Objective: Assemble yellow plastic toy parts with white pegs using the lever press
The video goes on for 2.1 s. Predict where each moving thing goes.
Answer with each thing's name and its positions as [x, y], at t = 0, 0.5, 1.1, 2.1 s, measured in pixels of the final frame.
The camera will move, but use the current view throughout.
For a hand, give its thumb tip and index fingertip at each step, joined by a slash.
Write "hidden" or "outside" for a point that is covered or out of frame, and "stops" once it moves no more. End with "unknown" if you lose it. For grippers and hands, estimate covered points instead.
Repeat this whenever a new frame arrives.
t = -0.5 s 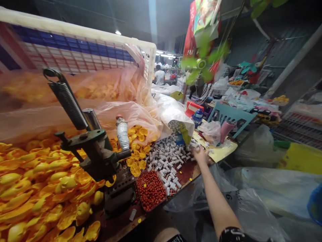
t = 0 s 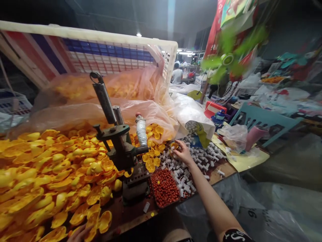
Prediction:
yellow plastic toy with white peg: [175, 146] [173, 151] [173, 149] [147, 191]
right hand: [174, 150]/[174, 141] [175, 149]/[175, 144] [170, 146]/[167, 144] [144, 184]/[140, 184]

